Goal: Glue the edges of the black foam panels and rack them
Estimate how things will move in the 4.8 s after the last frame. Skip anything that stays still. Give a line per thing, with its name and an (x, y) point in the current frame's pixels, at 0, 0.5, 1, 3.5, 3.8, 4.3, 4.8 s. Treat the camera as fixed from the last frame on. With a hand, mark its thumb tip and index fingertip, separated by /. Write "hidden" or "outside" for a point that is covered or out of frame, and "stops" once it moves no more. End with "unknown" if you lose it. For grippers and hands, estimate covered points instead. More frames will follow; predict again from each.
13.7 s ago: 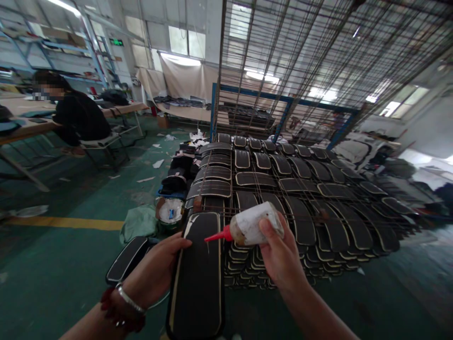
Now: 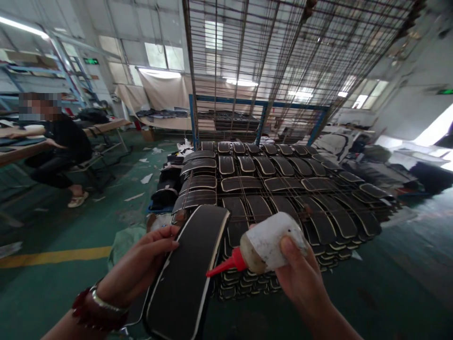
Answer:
glue bottle with red nozzle: (269, 245) (265, 257) (264, 235) (207, 258) (203, 265) (245, 222) (255, 212)
black foam panel: (188, 270) (180, 254) (171, 247) (160, 257) (145, 283) (154, 280) (168, 281)
left hand: (185, 245)/(183, 235) (170, 233)/(172, 225) (150, 245)/(139, 243) (125, 294)/(122, 286) (117, 286)/(131, 266) (126, 307)/(141, 255) (117, 272)/(134, 244)
right hand: (282, 235)/(273, 222) (283, 256)/(271, 228) (281, 234)/(273, 217) (213, 235)/(200, 237) (206, 240)/(192, 246) (254, 208)/(242, 205) (266, 202)/(258, 198)

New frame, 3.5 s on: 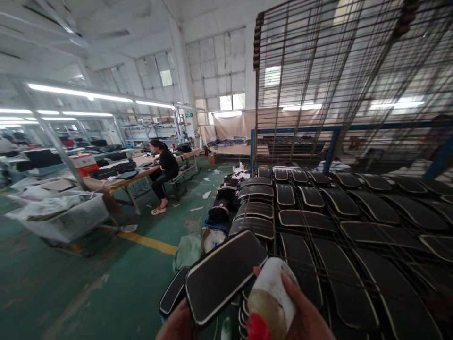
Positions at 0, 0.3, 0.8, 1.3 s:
glue bottle with red nozzle: (271, 298) (269, 305) (321, 274) (336, 265)
black foam panel: (225, 275) (219, 295) (224, 296) (230, 304)
left hand: (197, 297)/(196, 288) (201, 287)/(209, 273) (204, 309)/(215, 266) (198, 273)/(207, 253)
right hand: (280, 274)/(262, 269) (275, 277)/(255, 276) (336, 259)/(313, 249) (355, 256)/(339, 247)

